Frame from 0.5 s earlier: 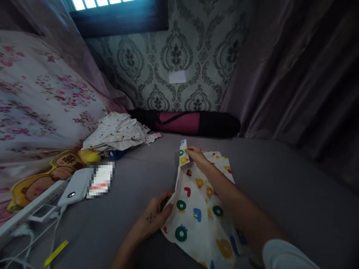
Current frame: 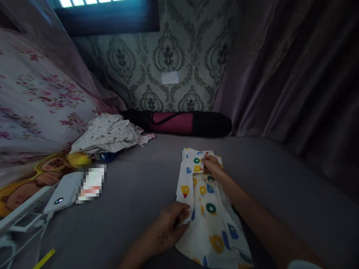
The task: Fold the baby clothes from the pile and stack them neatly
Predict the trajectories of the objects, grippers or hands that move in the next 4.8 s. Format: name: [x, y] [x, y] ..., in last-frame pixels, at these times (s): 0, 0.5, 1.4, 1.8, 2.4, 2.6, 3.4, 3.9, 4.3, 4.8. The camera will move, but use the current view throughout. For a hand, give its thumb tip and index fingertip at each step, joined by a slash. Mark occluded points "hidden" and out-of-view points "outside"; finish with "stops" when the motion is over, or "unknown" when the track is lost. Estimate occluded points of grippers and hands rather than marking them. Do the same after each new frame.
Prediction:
left hand: [185, 226]/[189, 211] [187, 227]/[194, 227] [180, 243]/[187, 247] [186, 241]/[185, 248] [161, 188]/[162, 192] [158, 187]/[160, 190] [193, 217]/[195, 197] [196, 229]/[197, 206] [170, 252]/[183, 241] [170, 245]/[182, 239]
right hand: [200, 160]/[201, 160] [205, 163]/[208, 154] [182, 161]/[184, 153] [179, 162]/[181, 154] [172, 189]/[172, 175] [171, 197]/[171, 181] [220, 220]/[214, 195] [226, 238]/[217, 209] outside/[240, 254] [261, 265]/[241, 251]

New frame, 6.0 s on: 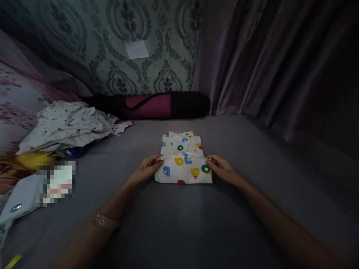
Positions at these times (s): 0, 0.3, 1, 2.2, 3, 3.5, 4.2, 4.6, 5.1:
left hand: [166, 161]/[167, 159] [164, 160]/[160, 158] [166, 177]/[166, 166] [158, 176]/[159, 166] [155, 177]/[156, 169] [170, 185]/[170, 172] stops
right hand: [206, 161]/[203, 161] [208, 163]/[207, 158] [199, 175]/[193, 161] [172, 175]/[170, 163] [167, 174]/[165, 160] [191, 161]/[191, 153] [172, 142]/[172, 138] [168, 140]/[169, 135] [184, 141]/[187, 135]

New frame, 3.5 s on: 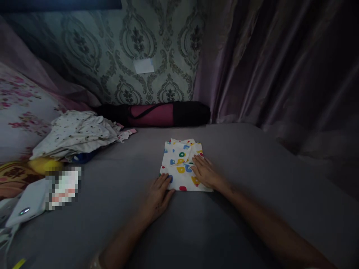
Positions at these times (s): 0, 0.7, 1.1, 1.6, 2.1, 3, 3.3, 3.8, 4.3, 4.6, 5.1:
white baby shirt with colorful letters: [185, 165] [185, 165] [185, 165] [185, 165] [185, 165] [185, 165] [183, 165] [184, 162] [185, 164] [185, 166] [184, 183]
left hand: [172, 191]/[172, 178] [172, 191]/[172, 178] [171, 192]/[172, 178] [171, 191]/[171, 179] [171, 191]/[172, 179] [173, 194]/[173, 179] [170, 193]/[171, 181] [168, 178]/[170, 177] [155, 184]/[168, 175] [154, 184]/[166, 176] [152, 205]/[162, 197]
right hand: [192, 168]/[192, 159] [174, 149]/[174, 145] [170, 147]/[171, 142] [186, 148]/[188, 142] [210, 166]/[210, 167] [200, 188]/[194, 173] [200, 193]/[194, 178] [206, 186]/[199, 170] [211, 184]/[200, 172] [214, 184]/[201, 174] [220, 205]/[207, 203]

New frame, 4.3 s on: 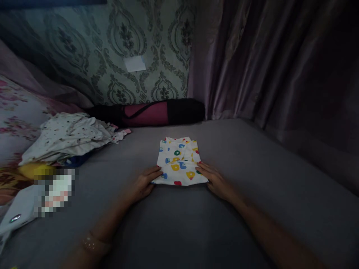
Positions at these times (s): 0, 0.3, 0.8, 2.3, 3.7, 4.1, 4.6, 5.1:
white baby shirt with colorful letters: [179, 162] [180, 164] [178, 181] [178, 167] stops
left hand: [150, 183]/[163, 174] [148, 184]/[161, 175] [146, 205]/[156, 196] [156, 161]/[153, 161] [164, 169]/[158, 160] [155, 172]/[153, 166] [152, 171]/[152, 166] [152, 173]/[152, 167]
right hand: [206, 180]/[195, 169] [209, 180]/[196, 171] [214, 201]/[201, 199] [199, 158]/[201, 158] [192, 161]/[194, 153] [185, 161]/[186, 152] [183, 160]/[185, 152] unknown

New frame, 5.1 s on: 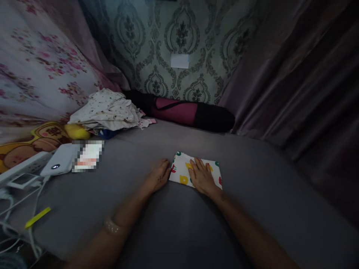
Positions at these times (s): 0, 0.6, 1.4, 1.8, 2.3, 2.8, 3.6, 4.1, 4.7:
white baby shirt with colorful letters: [194, 171] [194, 171] [194, 171] [198, 173] [200, 172] [198, 159] [202, 162] [199, 169] [200, 170]
left hand: [170, 168]/[170, 163] [165, 168]/[170, 163] [173, 163]/[170, 162] [179, 162]/[174, 163] [182, 165]/[179, 165] [186, 152]/[186, 154] [185, 158]/[182, 154] [175, 158]/[171, 151] [173, 159]/[172, 154]

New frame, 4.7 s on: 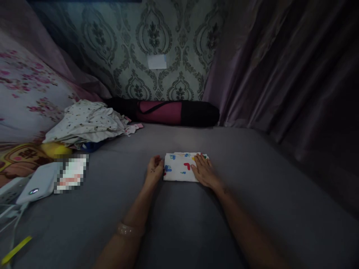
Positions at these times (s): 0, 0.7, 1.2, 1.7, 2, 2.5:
left hand: [162, 161]/[161, 156] [161, 161]/[161, 156] [159, 161]/[159, 156] [157, 161]/[159, 157] [166, 163]/[162, 166] [170, 166]/[162, 169]
right hand: [193, 166]/[195, 157] [179, 167]/[181, 158] [166, 165]/[167, 154] [165, 168]/[167, 158] [174, 168]/[173, 158] [176, 179]/[181, 163]

